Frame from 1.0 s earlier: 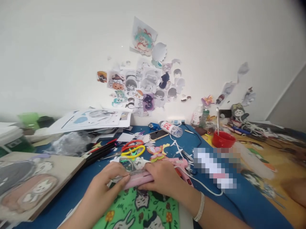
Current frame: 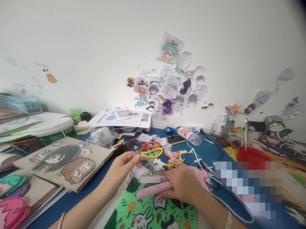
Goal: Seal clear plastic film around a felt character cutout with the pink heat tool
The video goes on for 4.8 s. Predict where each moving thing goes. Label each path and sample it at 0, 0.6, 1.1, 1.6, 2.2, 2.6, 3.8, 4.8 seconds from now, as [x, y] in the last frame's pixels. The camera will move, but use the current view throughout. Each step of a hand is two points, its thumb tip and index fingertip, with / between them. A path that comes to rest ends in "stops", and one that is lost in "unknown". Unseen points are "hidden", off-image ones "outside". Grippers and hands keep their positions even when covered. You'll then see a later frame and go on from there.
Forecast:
pink heat sealing iron: [165, 186] [173, 164] [177, 162] [182, 160] [179, 162] [178, 159] [177, 164] [176, 163]
gray felt character cutout in clear film: [145, 168] [135, 153] [155, 175] [160, 179] [160, 178] [156, 175] [146, 157] [157, 166]
left hand: [141, 154]/[140, 164] [142, 156]/[135, 147] [144, 166]/[148, 169] [150, 167]/[152, 152] [154, 176]/[152, 153] [145, 158]/[145, 153] [140, 154]/[140, 148] [150, 167]/[144, 147]
right hand: [158, 198]/[167, 181] [168, 167]/[172, 161] [167, 161]/[169, 170] [169, 161]/[173, 161] [168, 164]/[170, 164] [173, 160]/[176, 157] [175, 168]/[168, 165] [163, 172]/[163, 158]

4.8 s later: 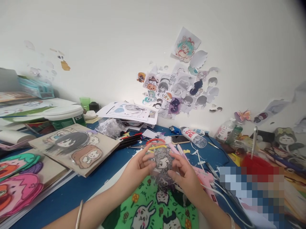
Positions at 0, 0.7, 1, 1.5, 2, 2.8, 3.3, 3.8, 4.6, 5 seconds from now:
gray felt character cutout in clear film: [163, 162] [162, 162] [161, 163] [161, 160] [162, 163] [158, 175] [160, 174] [159, 182] [163, 174] [162, 175]
left hand: [157, 162]/[150, 143] [160, 165]/[158, 146] [160, 165]/[159, 147] [159, 162]/[157, 147] [163, 169]/[162, 164] [154, 162]/[158, 147] [156, 175]/[158, 169] [154, 178]/[155, 170] [155, 173]/[157, 162] [157, 173]/[157, 164]
right hand: [168, 169]/[169, 155] [170, 169]/[165, 153] [169, 169]/[166, 152] [170, 167]/[165, 160] [168, 168]/[166, 162] [169, 179]/[167, 185] [167, 175]/[165, 177] [171, 170]/[171, 172] [173, 165]/[173, 168] [173, 164]/[173, 169]

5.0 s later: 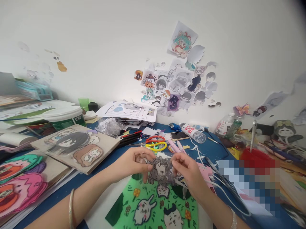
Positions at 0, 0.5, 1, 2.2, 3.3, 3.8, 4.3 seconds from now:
gray felt character cutout in clear film: [161, 170] [161, 174] [159, 183] [161, 164] [164, 158] [157, 161] [153, 162]
left hand: [156, 168]/[155, 160] [155, 170]/[154, 163] [155, 184]/[154, 176] [163, 164]/[160, 161] [160, 161]/[163, 152] [162, 160]/[161, 154] [166, 167]/[165, 165]
right hand: [172, 160]/[172, 164] [170, 162]/[170, 165] [165, 168]/[162, 166] [168, 165]/[163, 161] [174, 156]/[173, 160] [170, 159]/[170, 165] [170, 158]/[168, 165]

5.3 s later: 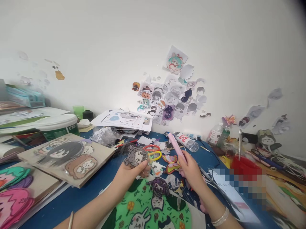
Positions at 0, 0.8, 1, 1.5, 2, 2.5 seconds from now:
pink heat sealing iron: [181, 155] [171, 164] [167, 173] [165, 174] [167, 170] [165, 168]
gray felt character cutout in clear film: [136, 156] [137, 154] [137, 159] [132, 159] [137, 159] [146, 174]
left hand: [149, 159]/[149, 168] [146, 164]/[142, 168] [144, 171]/[139, 173] [134, 157]/[135, 139] [127, 163]/[128, 168] [148, 167]/[143, 171]
right hand: [179, 154]/[177, 152] [171, 168]/[166, 166] [170, 178]/[168, 177] [169, 179]/[168, 176] [169, 175]/[167, 165] [166, 173]/[164, 171]

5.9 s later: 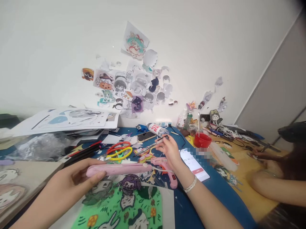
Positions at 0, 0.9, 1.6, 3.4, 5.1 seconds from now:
pink heat sealing iron: hidden [120, 171] [118, 171] [118, 173] [126, 179]
right hand: [163, 137]/[163, 137] [166, 137]/[166, 140] [156, 145]/[159, 145] [144, 156]/[140, 153] [125, 181]/[130, 175]

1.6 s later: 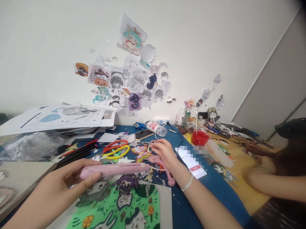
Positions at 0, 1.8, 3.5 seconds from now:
pink heat sealing iron: [115, 170] [114, 172] [123, 178]
right hand: [154, 143]/[157, 143] [141, 154]/[138, 152] [122, 180]/[127, 174]

